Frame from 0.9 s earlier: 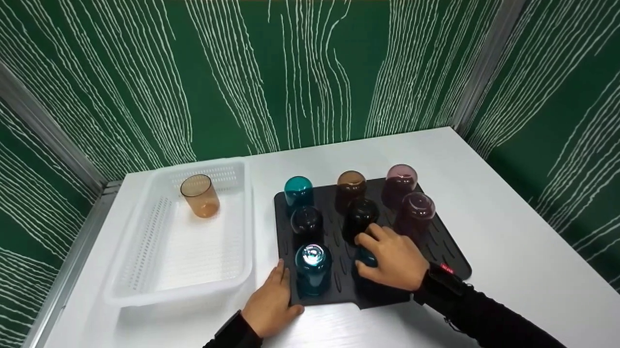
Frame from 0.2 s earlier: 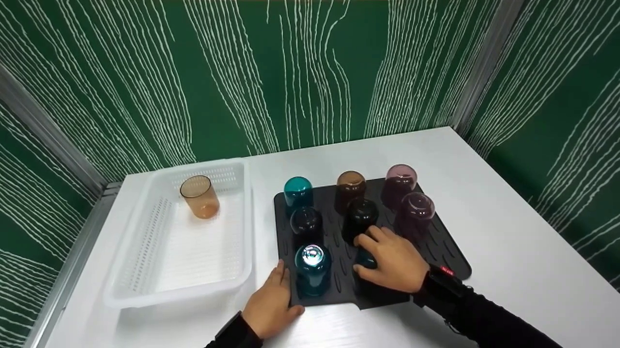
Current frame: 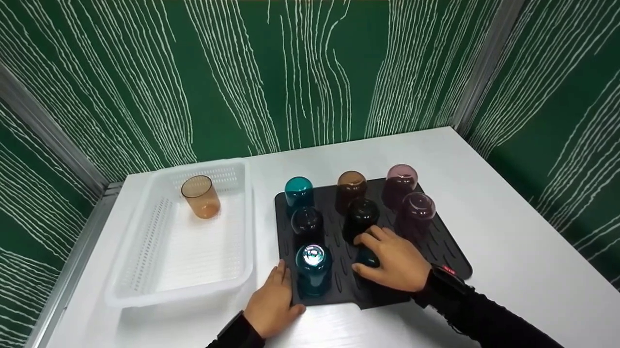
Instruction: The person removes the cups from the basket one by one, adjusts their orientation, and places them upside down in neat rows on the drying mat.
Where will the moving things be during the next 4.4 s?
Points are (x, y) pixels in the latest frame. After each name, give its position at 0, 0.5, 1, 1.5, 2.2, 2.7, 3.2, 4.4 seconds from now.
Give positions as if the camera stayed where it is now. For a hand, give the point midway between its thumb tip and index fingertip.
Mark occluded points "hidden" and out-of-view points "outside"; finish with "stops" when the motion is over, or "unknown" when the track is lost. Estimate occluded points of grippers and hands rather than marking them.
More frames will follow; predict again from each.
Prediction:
amber translucent cup: (201, 197) (201, 197) (201, 197) (201, 197) (199, 196) (198, 195) (199, 201) (235, 178)
left hand: (308, 287) (311, 278) (298, 236) (260, 185) (230, 188) (223, 199) (216, 204) (250, 187)
right hand: (367, 253) (364, 244) (339, 222) (289, 208) (259, 227) (260, 241) (260, 243) (280, 169)

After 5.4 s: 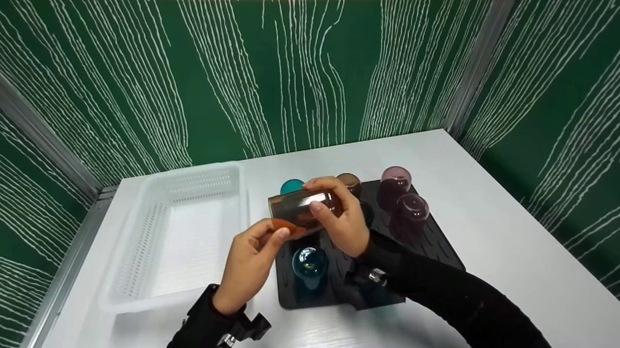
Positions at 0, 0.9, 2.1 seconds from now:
amber translucent cup: (304, 210) (385, 213) (420, 257)
left hand: (304, 227) (312, 262) unknown
right hand: (322, 194) (398, 200) (421, 240)

